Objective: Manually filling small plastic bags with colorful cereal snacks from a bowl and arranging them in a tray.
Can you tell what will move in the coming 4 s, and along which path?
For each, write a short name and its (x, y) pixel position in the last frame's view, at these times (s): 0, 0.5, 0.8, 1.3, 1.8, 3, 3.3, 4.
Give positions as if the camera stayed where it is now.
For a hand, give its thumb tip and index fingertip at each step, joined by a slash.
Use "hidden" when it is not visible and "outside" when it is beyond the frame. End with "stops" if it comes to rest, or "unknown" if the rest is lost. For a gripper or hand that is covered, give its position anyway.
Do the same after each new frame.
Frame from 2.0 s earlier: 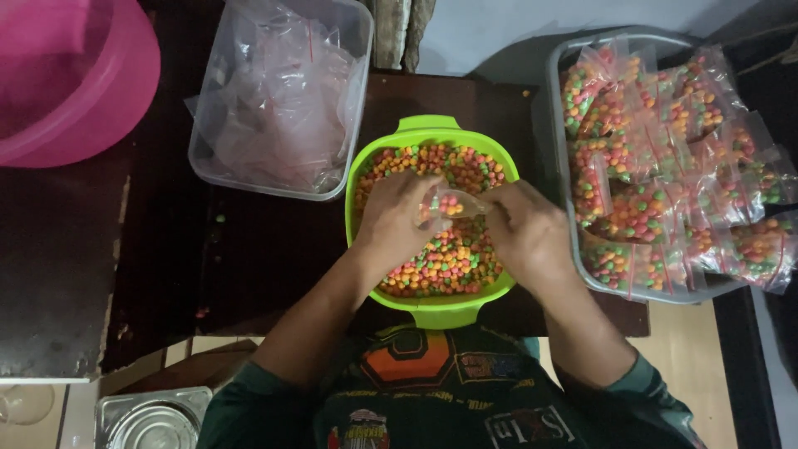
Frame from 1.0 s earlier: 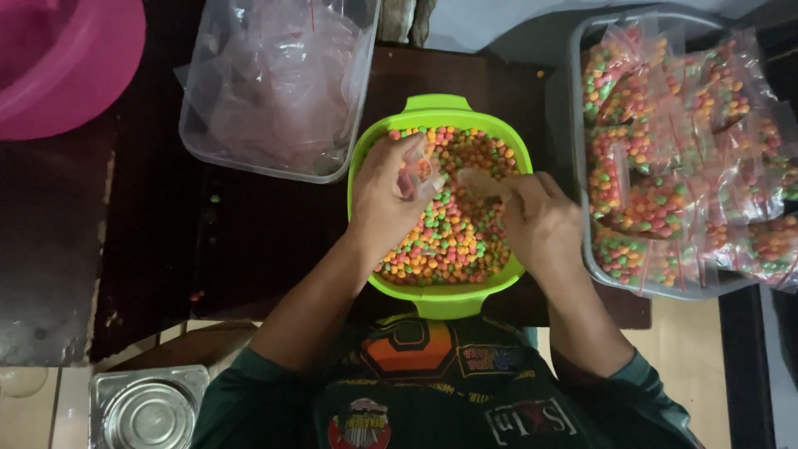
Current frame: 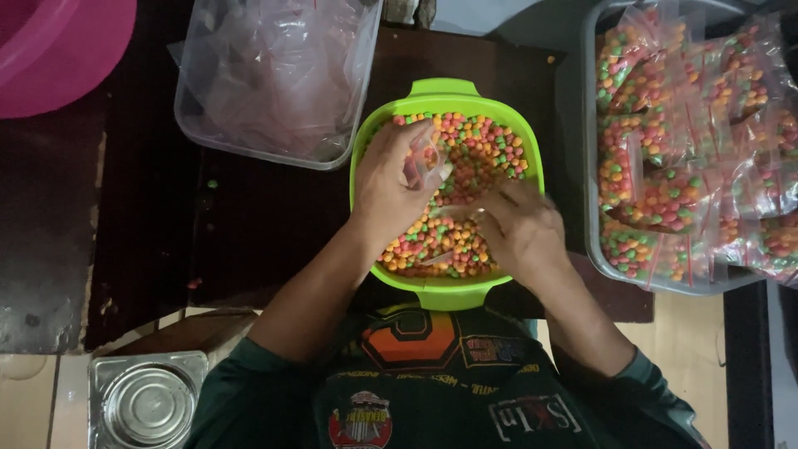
clear plastic spoon: (459, 213) (443, 218) (458, 212) (476, 137) hidden (496, 161) (475, 186) (495, 180)
small clear zip bag: (423, 161) (425, 161) (430, 160) (426, 166) (426, 167) (419, 152) (418, 153) (436, 169)
small clear plastic scoop: (439, 258) (469, 219) (490, 192) (539, 97) hidden hidden hidden hidden
left hand: (451, 162)/(431, 120) (452, 161)/(431, 122) (459, 166)/(437, 123) (450, 173)/(435, 131) (451, 172)/(434, 132) (440, 155)/(416, 115) (445, 159)/(417, 116) (444, 187)/(441, 133)
right hand: (479, 210)/(472, 205) (450, 237)/(446, 233) (494, 193)/(489, 188) (536, 109)/(557, 110) (530, 55)/(521, 42) (532, 180)/(519, 179) (505, 194)/(498, 202) (516, 185)/(507, 180)

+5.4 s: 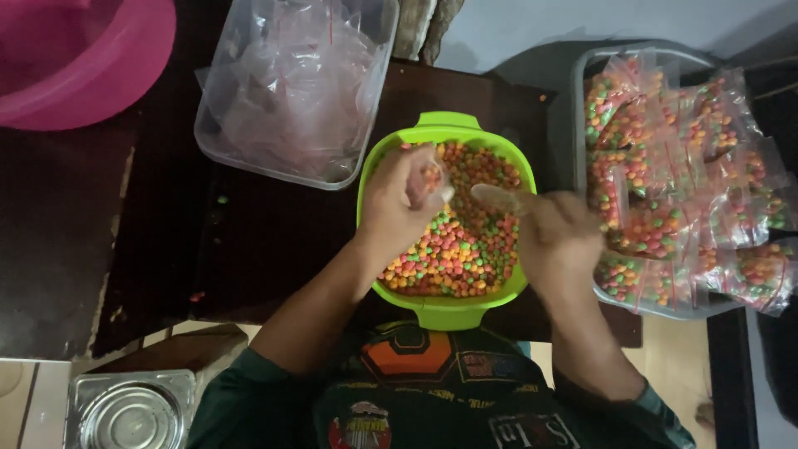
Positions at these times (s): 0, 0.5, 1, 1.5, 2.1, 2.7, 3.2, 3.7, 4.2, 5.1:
clear plastic spoon: (501, 198) (457, 232) (461, 235) (460, 243) (497, 204) (468, 208) (503, 200) (455, 236) (482, 231) (467, 219)
small clear zip bag: (429, 182) (429, 181) (429, 185) (429, 184) (448, 199) (451, 208) (440, 195) (424, 180) (435, 191) (446, 211)
left hand: (445, 193)/(433, 152) (450, 191)/(430, 147) (451, 196)/(433, 151) (450, 196)/(433, 151) (457, 212)/(459, 170) (462, 216)/(467, 184) (445, 203)/(452, 170) (444, 189)/(426, 145) (457, 204)/(444, 161) (458, 222)/(464, 183)
right hand: (535, 208)/(520, 200) (467, 237)/(466, 236) (481, 231)/(484, 237) (473, 233)/(467, 234) (524, 204)/(515, 200) (481, 215)/(464, 218) (537, 212)/(523, 204) (465, 244)/(469, 243) (504, 235)/(494, 227) (462, 226)/(465, 220)

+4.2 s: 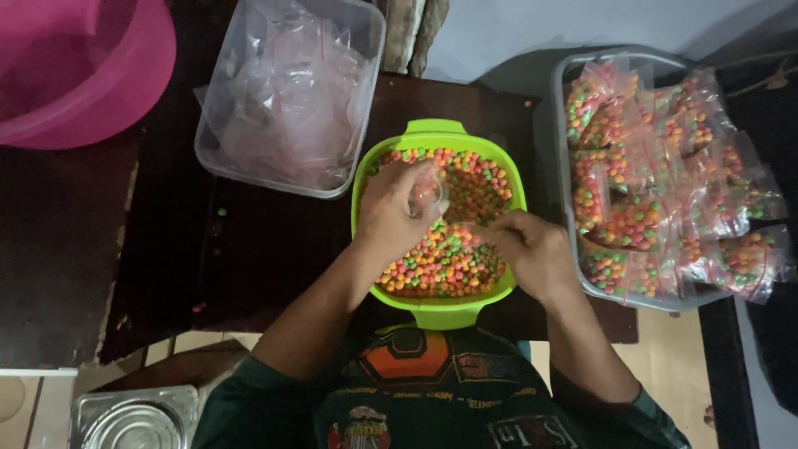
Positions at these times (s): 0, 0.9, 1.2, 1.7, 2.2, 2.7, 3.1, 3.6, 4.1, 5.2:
clear plastic spoon: (474, 231) (458, 218) (452, 213) (480, 205) (447, 231) (483, 217) (470, 213) (454, 208) (456, 218) (473, 203)
small clear zip bag: (426, 193) (438, 212) (440, 216) (401, 178) (398, 173) (429, 196) (438, 210) (439, 210) (397, 176) (442, 209)
left hand: (448, 205)/(434, 164) (450, 222)/(453, 184) (454, 221)/(461, 187) (418, 188)/(413, 154) (412, 180)/(405, 150) (445, 214)/(436, 167) (445, 216)/(451, 187) (456, 223)/(457, 177) (415, 178)/(412, 147) (450, 226)/(446, 185)
right hand: (495, 233)/(484, 226) (453, 225)/(455, 220) (469, 218)/(460, 221) (511, 211)/(502, 201) (456, 235)/(455, 229) (500, 214)/(486, 211) (462, 214)/(449, 215) (470, 213)/(464, 214) (477, 226)/(471, 220) (501, 203)/(492, 197)

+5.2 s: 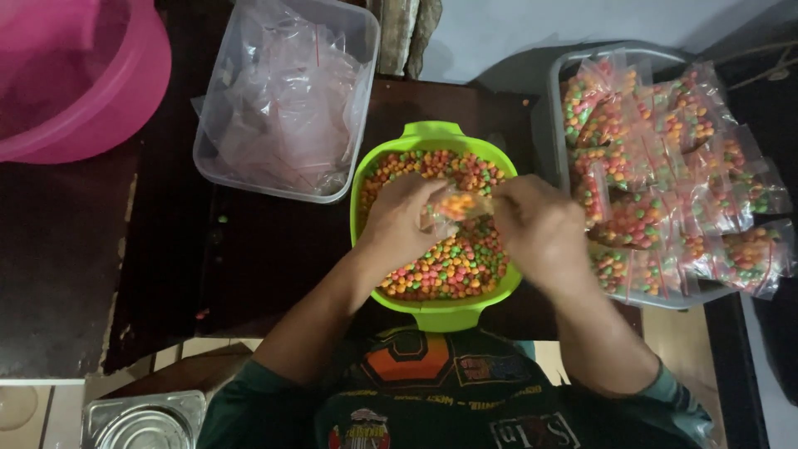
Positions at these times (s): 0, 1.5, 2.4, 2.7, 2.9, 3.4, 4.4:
clear plastic spoon: (471, 206) (457, 237) (456, 206) (461, 206) (451, 210) (450, 249) (462, 210)
small clear zip bag: (440, 212) (403, 181) (439, 210) (434, 207) (435, 208) (408, 185) (441, 214)
left hand: (449, 229)/(444, 188) (424, 195)/(415, 157) (444, 236)/(446, 193) (455, 230)/(450, 181) (456, 234)/(453, 188) (427, 198)/(425, 162) (443, 235)/(445, 194)
right hand: (500, 205)/(490, 199) (474, 236)/(467, 231) (480, 212)/(461, 209) (501, 207)/(480, 209) (492, 212)/(473, 215) (464, 263)/(463, 262) (491, 212)/(474, 208)

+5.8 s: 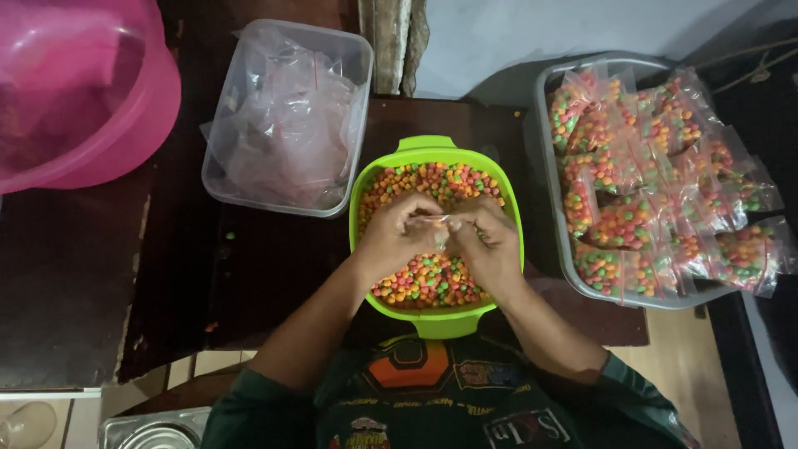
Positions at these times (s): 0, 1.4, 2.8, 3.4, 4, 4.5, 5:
small clear zip bag: (433, 232) (442, 235) (696, 63) (692, 60) (666, 77) stops
left hand: (449, 243)/(443, 217) (433, 215)/(432, 220) (432, 233)/(429, 213) (430, 232)/(427, 215) (410, 218)/(410, 202) (320, 187)/(299, 165) (289, 162)/(287, 159)
right hand: (452, 219)/(447, 220) (451, 221)/(449, 221) (735, 57)/(732, 69) (705, 65)/(727, 65) (672, 76)/(684, 104) (586, 224)/(590, 205) (427, 271)/(421, 262)

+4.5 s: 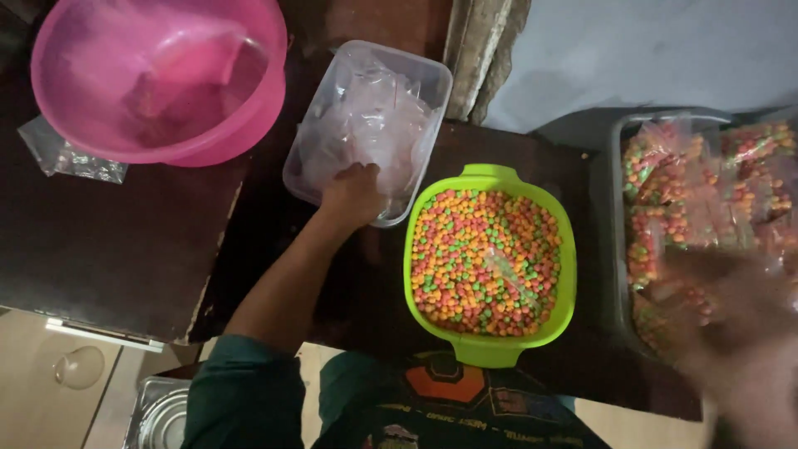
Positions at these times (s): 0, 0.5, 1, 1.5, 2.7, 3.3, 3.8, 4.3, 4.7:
clear plastic spoon: (509, 273) (509, 273) hidden hidden hidden hidden (498, 266) (496, 273) (521, 237)
small clear zip bag: hidden (360, 147) (486, 244) (486, 251) (493, 281) (488, 277) (453, 240) (454, 237) (462, 235)
left hand: (390, 197)/(374, 173) (369, 169)/(369, 166) (485, 258)/(480, 222) (475, 248)/(474, 244) (502, 265)/(509, 247) (482, 287)/(494, 250) (485, 261)/(465, 218) (483, 258)/(465, 217) (486, 255)/(470, 211)
right hand: (662, 279)/(669, 260) (487, 295)/(484, 285) (507, 261)/(510, 257) (511, 257)/(532, 234) (486, 294)/(481, 278) (485, 310)/(480, 288) (519, 282)/(521, 271) (521, 275)/(515, 260) (545, 253)/(535, 243)

